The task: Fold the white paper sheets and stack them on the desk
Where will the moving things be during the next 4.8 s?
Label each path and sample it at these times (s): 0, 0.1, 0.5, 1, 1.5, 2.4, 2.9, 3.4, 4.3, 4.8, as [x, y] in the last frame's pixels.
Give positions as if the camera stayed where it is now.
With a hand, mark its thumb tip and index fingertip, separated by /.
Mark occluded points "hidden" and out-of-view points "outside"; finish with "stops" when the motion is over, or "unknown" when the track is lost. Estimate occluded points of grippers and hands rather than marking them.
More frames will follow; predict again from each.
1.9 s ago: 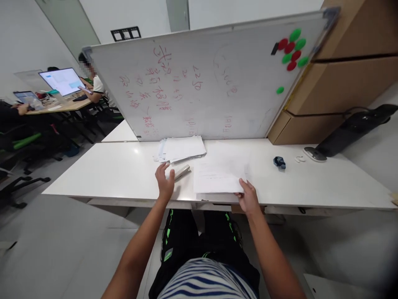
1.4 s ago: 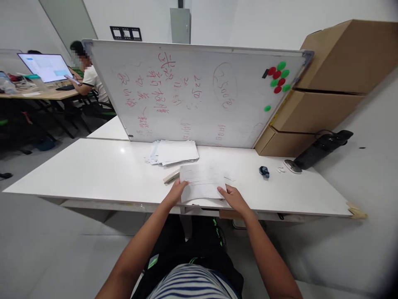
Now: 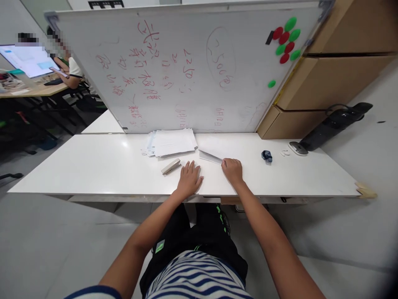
printed white paper set: [214, 157] [214, 157] [214, 156] [217, 154] [205, 184] [204, 196] [205, 194] [202, 195] [201, 198] [201, 193]
left hand: [201, 175]/[200, 166] [200, 175]/[199, 167] [198, 174]/[198, 167] [197, 172]/[197, 165] [183, 184]/[181, 179] [210, 215]/[203, 187] [193, 196]/[198, 181] [206, 208]/[207, 189] [211, 235]/[215, 208] unknown
right hand: [225, 162]/[222, 164] [224, 163]/[222, 164] [225, 161]/[223, 161] [231, 159]/[228, 157] [223, 197]/[216, 191] [218, 204]/[216, 202] [222, 204]/[217, 206] [217, 205]/[219, 214] [225, 199]/[217, 196] [220, 202]/[217, 198]

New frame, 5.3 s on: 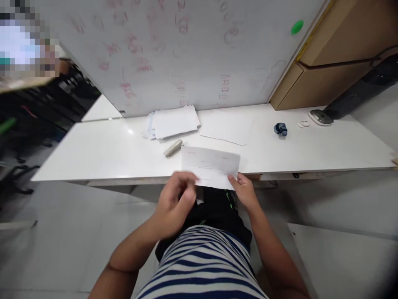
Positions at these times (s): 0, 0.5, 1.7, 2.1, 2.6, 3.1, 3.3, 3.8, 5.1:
printed white paper set: [210, 168] [209, 144] [212, 160] [205, 155] [205, 153] [207, 155] [206, 155] [207, 155] [227, 157]
right hand: [229, 174]/[226, 170] [222, 152]/[220, 148] [222, 166]/[223, 164] [217, 158]/[219, 158] [218, 158]/[221, 157] [219, 159]/[223, 158] [219, 159]/[223, 158] [219, 159]/[223, 159] [239, 162]/[241, 162]

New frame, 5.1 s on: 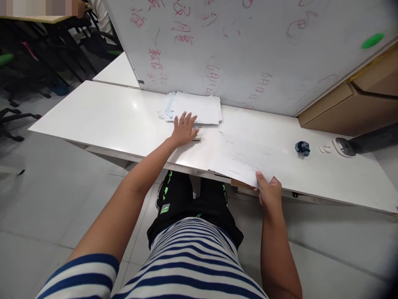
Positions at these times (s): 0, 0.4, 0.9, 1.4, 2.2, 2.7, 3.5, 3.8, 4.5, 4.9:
printed white paper set: [244, 163] [246, 166] [241, 166] [216, 104] [197, 109] stops
white paper set: hidden hidden hidden hidden hidden [242, 126] [223, 174] [234, 162] [225, 164] [215, 180]
left hand: [198, 129]/[196, 117] [198, 129]/[195, 117] [194, 139]/[188, 132] [191, 140]/[190, 135] [184, 139]/[184, 131] [187, 135]/[183, 126] [203, 170]/[206, 171] [212, 158]/[219, 151] [205, 152]/[203, 143] [233, 205]/[235, 172]
right hand: [256, 171]/[256, 171] [259, 177]/[259, 175] [254, 177]/[254, 174] [229, 114]/[228, 115] [240, 140]/[244, 134] [247, 136]/[245, 133] [239, 187]/[261, 175] [248, 174]/[247, 169] [233, 181]/[232, 190] [227, 188]/[223, 187]

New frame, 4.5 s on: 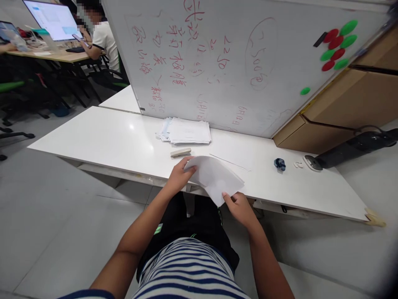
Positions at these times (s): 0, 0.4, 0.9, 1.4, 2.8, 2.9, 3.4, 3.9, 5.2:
white paper set: [215, 177] [207, 193] [205, 171] [211, 184] [205, 189] [203, 188] [216, 181] [214, 173] [212, 169]
left hand: [197, 167]/[196, 159] [224, 216]/[224, 184] [192, 164]/[185, 152] unknown
right hand: [222, 193]/[222, 203] [218, 201]/[215, 201] [220, 203]/[215, 201] [216, 202]/[211, 206] [230, 195]/[223, 194] [224, 196]/[223, 194] [226, 197]/[227, 192] [226, 188]/[225, 183] [226, 174]/[225, 173]

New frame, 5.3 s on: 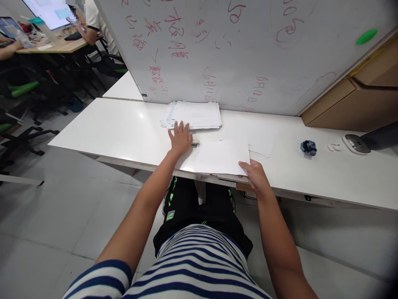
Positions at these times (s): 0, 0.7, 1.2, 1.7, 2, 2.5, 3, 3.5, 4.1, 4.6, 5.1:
white paper set: [223, 157] [236, 150] [234, 158] [227, 122] [194, 117] stops
left hand: [190, 134]/[188, 124] [190, 133]/[188, 127] [192, 136]/[190, 143] [196, 137]/[192, 142] [202, 149]/[193, 142] [201, 145]/[191, 142] [200, 143]/[190, 141] [200, 142]/[190, 141] [200, 142]/[190, 141] [200, 142]/[191, 138] [200, 142]/[187, 126]
right hand: [238, 163]/[237, 161] [249, 161]/[249, 157] [248, 163]/[249, 158] [239, 131]/[240, 130] [207, 114]/[209, 114] [233, 144]/[242, 132] [238, 147]/[241, 145] [239, 146]/[241, 146] [241, 147]/[240, 149] [247, 145]/[246, 141] [245, 147]/[243, 142]

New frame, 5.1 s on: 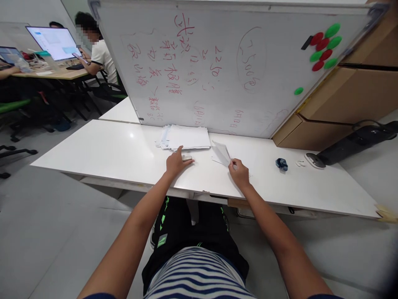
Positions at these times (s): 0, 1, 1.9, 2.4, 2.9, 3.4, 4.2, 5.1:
white paper set: [225, 154] [225, 178] [209, 197] [210, 190] [212, 200] [211, 201] stops
left hand: [193, 160]/[181, 146] [199, 167]/[200, 160] [214, 205]/[209, 186] [198, 177]/[194, 169] [210, 195]/[212, 185] [214, 203]/[213, 208] [198, 179]/[199, 196] [203, 203]/[203, 191]
right hand: [232, 164]/[230, 160] [240, 187]/[235, 183] [226, 206]/[221, 202] [224, 208]/[218, 206] [224, 207]/[219, 206] [224, 206]/[219, 206] [237, 201]/[219, 203] [222, 204]/[218, 199]

